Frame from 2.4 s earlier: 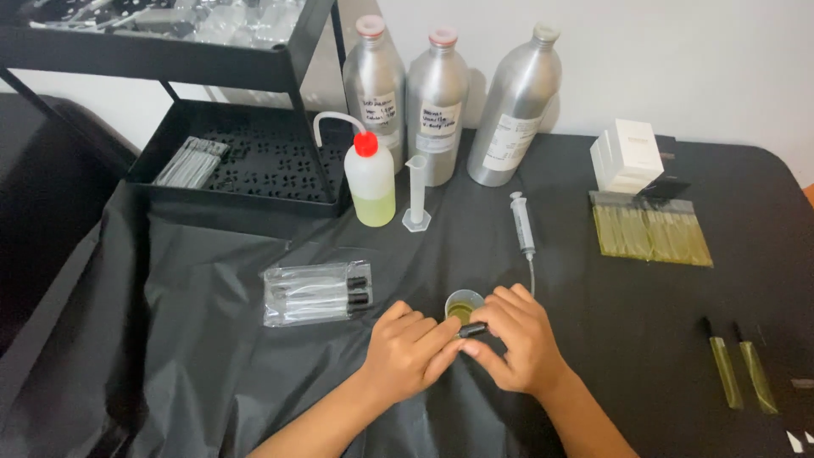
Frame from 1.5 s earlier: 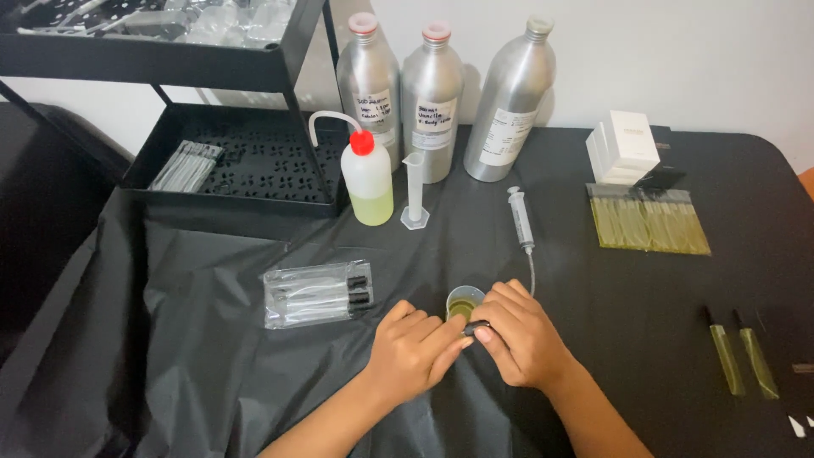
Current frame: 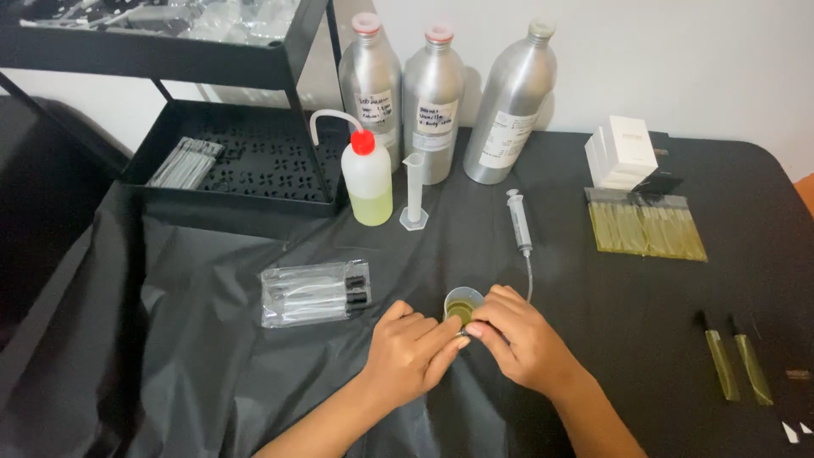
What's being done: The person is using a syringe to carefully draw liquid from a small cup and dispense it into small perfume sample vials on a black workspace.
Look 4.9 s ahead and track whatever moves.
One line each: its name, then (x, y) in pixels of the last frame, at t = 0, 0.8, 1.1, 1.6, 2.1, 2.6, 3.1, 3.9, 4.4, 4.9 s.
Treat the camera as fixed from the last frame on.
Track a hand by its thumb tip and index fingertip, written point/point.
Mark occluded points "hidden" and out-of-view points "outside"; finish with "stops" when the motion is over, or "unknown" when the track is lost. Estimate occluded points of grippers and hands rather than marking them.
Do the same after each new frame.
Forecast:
filled glass perfume vial: (445, 337) (444, 333) (433, 332) (441, 339) (448, 329) (528, 297) (536, 316) (525, 323) stops
left hand: (461, 336)/(456, 327) (463, 334)/(456, 320) (446, 334)/(443, 322) (451, 338)/(454, 326) (454, 335)/(455, 318) (450, 332)/(448, 305) (450, 327)/(448, 318) stops
right hand: (473, 323)/(482, 337) (466, 322)/(479, 340) (527, 308)/(518, 325) (499, 301)/(497, 285) (454, 328)/(462, 315) (547, 275)/(522, 280) (547, 276)/(542, 313) (539, 277)/(540, 320) (534, 283)/(537, 320) (531, 278)/(533, 320)

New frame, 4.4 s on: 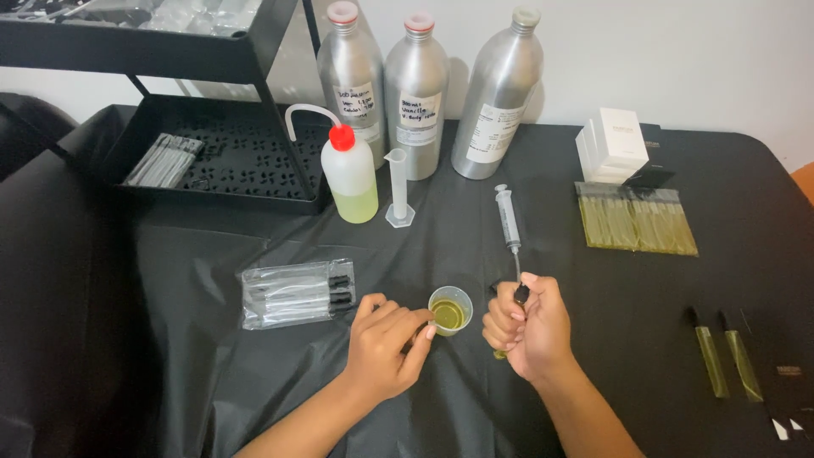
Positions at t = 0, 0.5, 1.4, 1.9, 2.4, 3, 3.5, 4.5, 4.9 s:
filled glass perfume vial: (510, 324) (507, 326) (508, 324) (511, 304) (438, 353) (437, 304) (446, 295) (452, 314) (457, 319)
small black vial cap: (495, 288) (495, 288) (495, 288) (495, 288) (495, 288) (494, 286) (503, 283) (490, 310) (496, 311)
left hand: (429, 324)/(432, 322) (431, 325)/(434, 322) (430, 323)/(434, 322) (430, 329)/(435, 321) (434, 341)/(449, 317) (427, 321)/(425, 311) (425, 310)/(424, 295) (423, 321)/(426, 305) (434, 330)/(431, 314)
right hand: (521, 281)/(524, 320) (517, 276)/(520, 319) (519, 275)/(521, 319) (512, 294)/(504, 287) (440, 372)/(433, 375) (493, 291)/(490, 276) (507, 289)/(499, 274) (485, 316)/(471, 301) (474, 324)/(465, 308)

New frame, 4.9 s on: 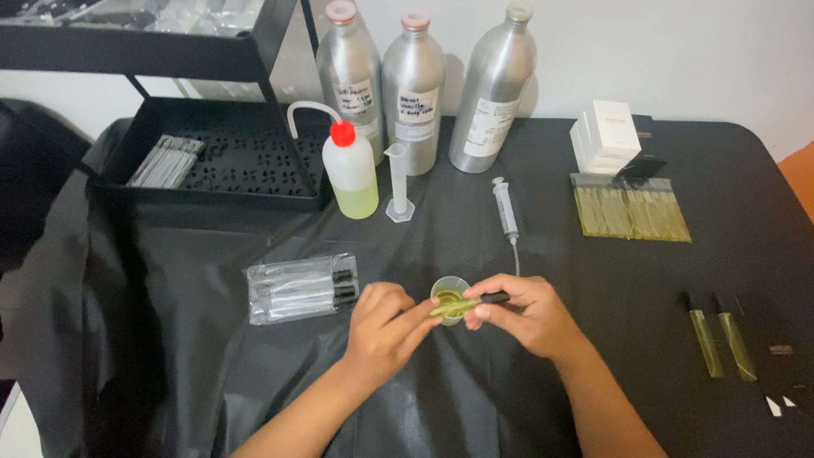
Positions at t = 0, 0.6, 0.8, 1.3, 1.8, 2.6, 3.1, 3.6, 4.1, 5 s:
filled glass perfume vial: (459, 307) (456, 309) (456, 308) (467, 328) (459, 333) (556, 261) (712, 334) (711, 339) (712, 340) (729, 334)
small black vial cap: (496, 298) (489, 303) (489, 302) (498, 314) (494, 320) (592, 229) (648, 270) (694, 304) (697, 303) (721, 306)
left hand: (437, 318)/(434, 302) (429, 320)/(432, 303) (431, 318)/(432, 302) (448, 341)/(444, 325) (450, 350)/(444, 335) (438, 356)/(440, 316) (432, 354)/(439, 326) (433, 350)/(441, 325) (435, 344)/(441, 323) (439, 349)/(446, 324)
right hand: (476, 311)/(466, 296) (472, 310)/(460, 305) (472, 309)/(461, 303) (467, 326)/(472, 318) (467, 328)/(471, 327) (561, 250)/(612, 213) (676, 310)/(688, 318) (697, 323)/(727, 324) (704, 343)/(748, 337) (710, 337)/(736, 327)

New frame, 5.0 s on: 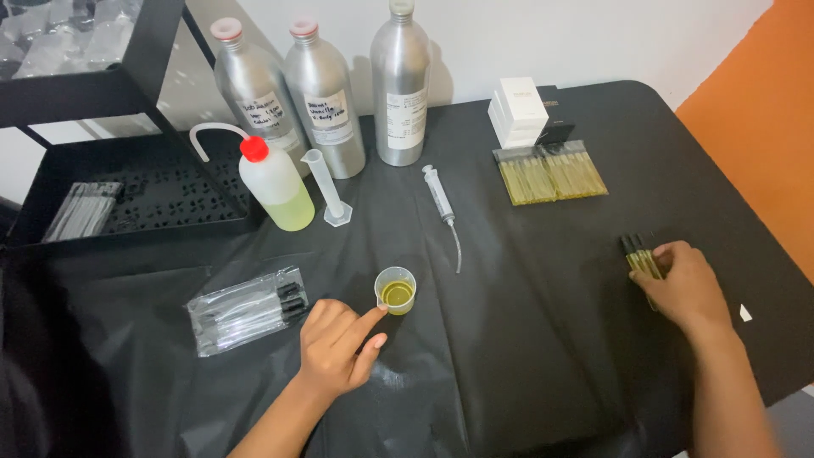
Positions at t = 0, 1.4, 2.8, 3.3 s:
left hand: (377, 335)/(383, 311) (284, 295)/(286, 289) (367, 318)/(379, 303) (362, 312)/(371, 301)
right hand: (633, 273)/(654, 259) (432, 241)/(429, 229) (380, 316)/(383, 297) (384, 313)/(388, 299)

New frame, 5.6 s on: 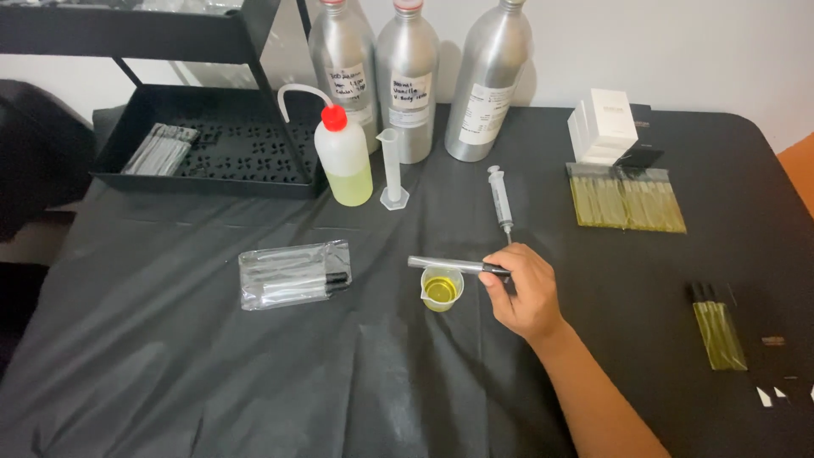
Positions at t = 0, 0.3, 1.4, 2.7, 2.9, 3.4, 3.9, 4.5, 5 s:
empty clear glass vial: (445, 265) (441, 271) (447, 275) (432, 297) (431, 297) (433, 303) (434, 302) (439, 301) (437, 292)
black spray head with dip tube: (496, 270) (496, 274) (502, 281) (469, 286) (470, 285) (467, 286) (469, 291) (477, 287) (477, 279)
right hand: (484, 271)/(484, 260) (482, 276)/(483, 266) (479, 292)/(483, 273) (466, 301)/(460, 291) (463, 307)/(462, 284) (461, 304)/(461, 289) (468, 298)/(470, 285) (480, 301)/(477, 285) (479, 293)/(474, 283)

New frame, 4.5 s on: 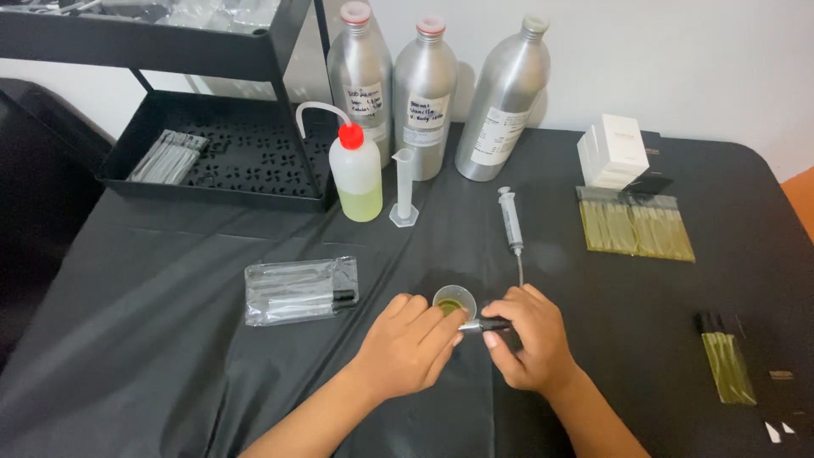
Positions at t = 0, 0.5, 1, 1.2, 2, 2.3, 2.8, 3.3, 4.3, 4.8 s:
empty clear glass vial: (448, 329) (445, 320) (437, 308) (436, 298) (427, 291) (428, 292) (429, 296) (432, 295) (425, 288) (425, 287)
black spray head with dip tube: (493, 324) (492, 314) (533, 307) (561, 309) (499, 298) (486, 300) stops
plastic syringe with tube: (511, 220) (511, 220) (511, 220) (511, 220) (511, 220) (511, 220) (508, 234) (555, 237) (594, 299) (540, 285)
left hand: (458, 332)/(464, 313) (453, 322)/(458, 309) (444, 315)/(450, 300) (437, 307)/(443, 290) (433, 300)/(435, 283) (433, 300)/(435, 284) (435, 303)/(436, 286) (436, 303)/(438, 286) (421, 298)/(430, 281) (422, 293)/(428, 278)
right hand: (489, 331)/(486, 313) (488, 321)/(483, 311) (523, 311)/(525, 303) (545, 306)/(549, 301) (487, 290)/(506, 305) (497, 275)/(512, 283) (514, 262)/(523, 258) (552, 258)/(568, 239) (556, 305)/(654, 316) (504, 302)/(567, 289)

